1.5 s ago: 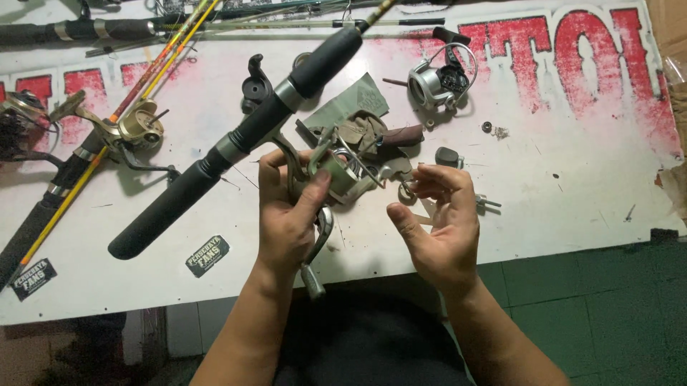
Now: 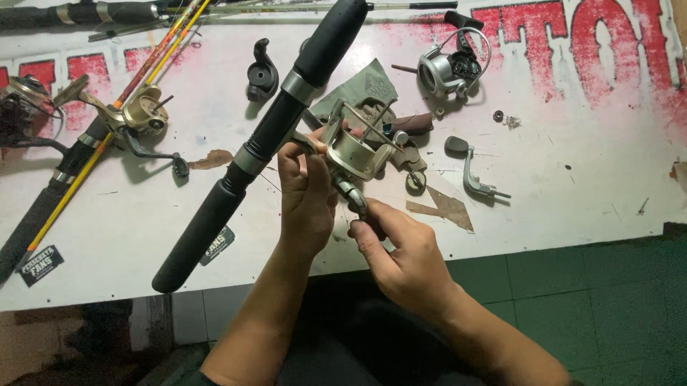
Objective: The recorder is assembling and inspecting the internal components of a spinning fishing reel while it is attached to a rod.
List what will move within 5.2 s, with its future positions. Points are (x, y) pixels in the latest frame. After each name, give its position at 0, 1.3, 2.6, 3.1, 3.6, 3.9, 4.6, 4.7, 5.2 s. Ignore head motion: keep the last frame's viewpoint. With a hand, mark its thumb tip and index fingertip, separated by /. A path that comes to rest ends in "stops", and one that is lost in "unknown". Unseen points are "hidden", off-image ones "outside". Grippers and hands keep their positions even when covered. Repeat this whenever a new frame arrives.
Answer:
silver spinning reel mounted on a black-handled yellow rod: (352, 152) (307, 152) (337, 162) (381, 202) (356, 177) (357, 141) (357, 120) (356, 127) (366, 148)
left hand: (310, 160)/(321, 150) (267, 120)/(288, 116) (346, 205)/(318, 143) (412, 242)/(368, 170) (371, 217)/(338, 145) (365, 190)/(338, 106) (373, 167)/(352, 84) (368, 174)/(348, 92) (381, 196)/(357, 106)
right hand: (354, 224)/(347, 209) (337, 193)/(353, 116) (361, 186)/(362, 150) (408, 216)/(411, 185) (396, 213)/(396, 169) (394, 187)/(394, 137) (392, 171)/(400, 114) (395, 180)/(399, 126) (410, 200)/(410, 143)

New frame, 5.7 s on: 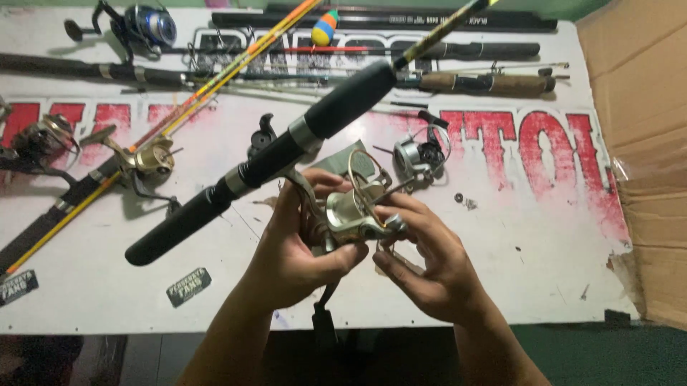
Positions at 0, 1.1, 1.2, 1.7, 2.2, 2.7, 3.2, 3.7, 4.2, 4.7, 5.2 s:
silver spinning reel mounted on a black-handled yellow rod: (342, 216) (338, 213) (335, 207) (325, 205) (331, 226) (331, 228) (323, 224) (318, 216) (319, 207) (325, 209) (316, 216)
left hand: (352, 256)/(341, 185) (346, 248)/(333, 175) (345, 248)/(332, 172) (332, 242)/(324, 168) (348, 256)/(332, 192) (342, 261)/(328, 197) (335, 257)/(326, 196) (286, 189)/(312, 197) (289, 184)/(310, 197) (298, 198)/(308, 228) (283, 186)/(307, 211)
right hand: (375, 263)/(377, 213) (371, 256)/(371, 215) (370, 255)/(369, 211) (362, 249)/(359, 210) (373, 255)/(371, 220) (366, 242)/(368, 199) (343, 245)/(338, 199) (347, 237)/(346, 205) (356, 235)/(348, 216) (344, 216)/(342, 194) (348, 220)/(345, 187)

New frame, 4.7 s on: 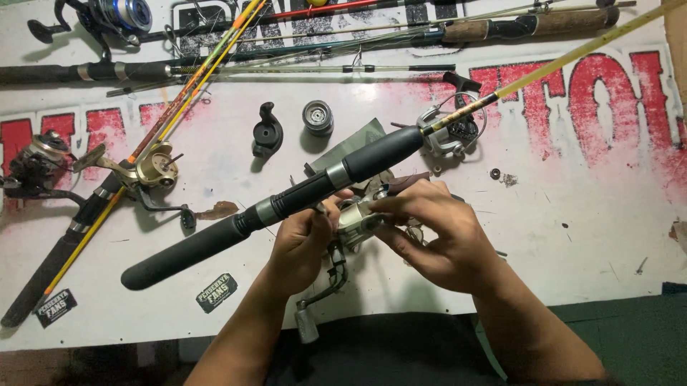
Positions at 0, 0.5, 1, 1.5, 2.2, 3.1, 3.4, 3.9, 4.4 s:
silver spinning reel mounted on a black-handled yellow rod: (350, 223) (342, 235) (346, 240) (344, 242) (355, 240) (371, 228) (372, 225) (365, 199) (360, 194)
left hand: (320, 213)/(333, 238) (303, 204)/(331, 224) (312, 198)/(340, 212) (327, 214)/(353, 211) (334, 224)/(356, 205) (347, 250)/(338, 178) (347, 255)/(341, 171) (378, 239)/(355, 139) (365, 224)/(355, 146)
right hand: (372, 231)/(368, 209) (379, 241)/(371, 203) (366, 257)/(356, 217) (361, 260)/(350, 228) (370, 261)/(369, 224) (397, 255)/(393, 211) (405, 245)/(398, 200) (388, 217)/(396, 181) (378, 221)/(388, 185)

